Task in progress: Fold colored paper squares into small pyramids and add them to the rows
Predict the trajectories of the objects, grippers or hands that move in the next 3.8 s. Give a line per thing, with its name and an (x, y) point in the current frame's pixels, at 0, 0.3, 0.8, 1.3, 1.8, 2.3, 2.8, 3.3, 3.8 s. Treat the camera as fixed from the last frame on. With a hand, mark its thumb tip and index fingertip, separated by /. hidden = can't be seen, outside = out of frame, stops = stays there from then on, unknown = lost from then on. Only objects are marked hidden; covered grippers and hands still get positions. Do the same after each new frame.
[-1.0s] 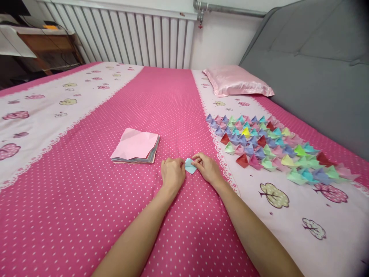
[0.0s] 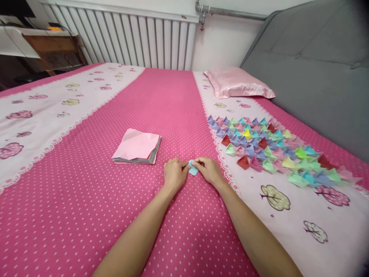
light blue folded paper: (193, 168) (192, 168) (192, 168) (190, 168) (187, 157) (182, 159) (187, 160) (184, 161) (188, 164)
left hand: (189, 165)/(188, 166) (185, 165)/(186, 169) (185, 166)/(187, 167) (180, 167)/(184, 164) (191, 159)/(192, 159) (188, 161)/(188, 163) (191, 163)/(192, 166) (187, 162)/(187, 166) (191, 166)/(189, 171)
right hand: (193, 162)/(193, 166) (192, 163)/(191, 162) (191, 163)/(191, 161) (191, 164)/(191, 161) (193, 159)/(195, 158) (189, 163)/(189, 158) (192, 161)/(193, 163) (194, 159)/(188, 162) (193, 166)/(191, 166)

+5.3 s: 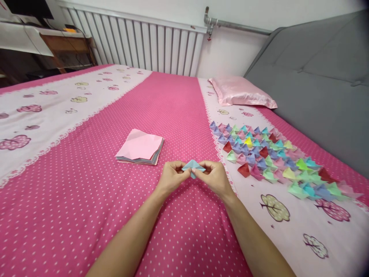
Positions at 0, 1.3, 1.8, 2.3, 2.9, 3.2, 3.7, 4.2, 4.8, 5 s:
light blue folded paper: (193, 168) (197, 168) (198, 168) (190, 160) (192, 163) (193, 165) stops
left hand: (193, 171)/(191, 174) (199, 175)/(198, 173) (198, 174)/(198, 170) (194, 168)/(193, 165) (193, 167)/(190, 156) (192, 168)/(192, 161) (191, 167)/(193, 164) (192, 168)/(193, 164) (193, 167)/(189, 170) (193, 168)/(190, 166)
right hand: (193, 169)/(193, 170) (200, 161)/(198, 164) (200, 160)/(201, 159) (197, 165)/(193, 157) (198, 166)/(193, 160) (198, 166)/(193, 161) (198, 167)/(192, 164) (198, 167)/(193, 165) (199, 166)/(199, 166) (199, 166)/(199, 165)

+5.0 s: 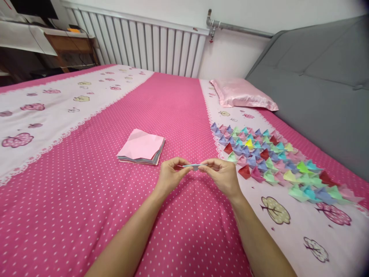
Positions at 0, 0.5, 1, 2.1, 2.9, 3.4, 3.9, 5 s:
light blue folded paper: (195, 167) (198, 173) (197, 169) (200, 170) (201, 173) (202, 171) (198, 162) (193, 168)
left hand: (194, 168)/(191, 167) (196, 172)/(198, 173) (194, 169)/(195, 169) (197, 172)/(192, 170) (197, 174)/(193, 175) (197, 173)/(189, 173) (199, 168)/(197, 161) (192, 164)/(193, 166)
right hand: (200, 166)/(200, 166) (201, 173)/(200, 174) (199, 170)/(206, 173) (200, 170)/(201, 172) (198, 172)/(200, 174) (198, 169)/(200, 171) (202, 161)/(203, 162) (196, 170)/(194, 166)

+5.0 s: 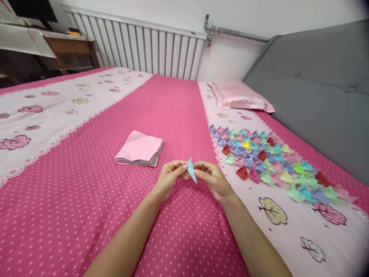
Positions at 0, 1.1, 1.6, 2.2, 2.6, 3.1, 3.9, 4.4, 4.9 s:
left hand: (190, 166)/(191, 168) (195, 168)/(197, 166) (192, 167)/(195, 161) (198, 173)/(198, 169) (200, 175)/(198, 178) (203, 178)/(200, 175) (185, 171)/(188, 169) (186, 171)/(189, 169) (189, 171)/(189, 174)
right hand: (194, 171)/(192, 168) (197, 168)/(191, 165) (196, 172)/(186, 159) (195, 168)/(194, 155) (196, 167)/(197, 173) (198, 163)/(197, 173) (189, 171)/(186, 170) (190, 170)/(188, 170) (191, 169)/(189, 168)

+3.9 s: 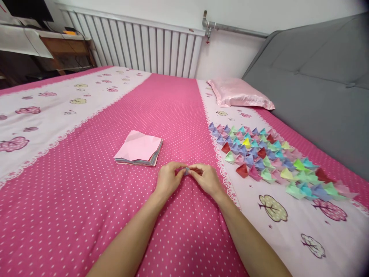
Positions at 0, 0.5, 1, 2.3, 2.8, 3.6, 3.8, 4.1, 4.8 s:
left hand: (184, 170)/(188, 167) (185, 170)/(188, 168) (189, 170)/(189, 172) (189, 167)/(189, 167) (183, 169)/(185, 168) (184, 173)/(187, 173) (183, 175)/(186, 174) (183, 175)/(186, 176) (184, 174)/(184, 173)

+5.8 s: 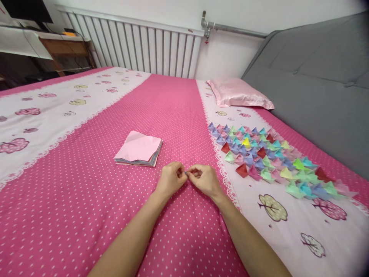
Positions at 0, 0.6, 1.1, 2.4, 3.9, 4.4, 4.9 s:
right hand: (188, 173)/(185, 173) (191, 175)/(188, 175) (190, 173)/(189, 173) (194, 177)/(191, 177) (190, 179)/(189, 180) (189, 178)/(189, 181) (188, 178)/(186, 176)

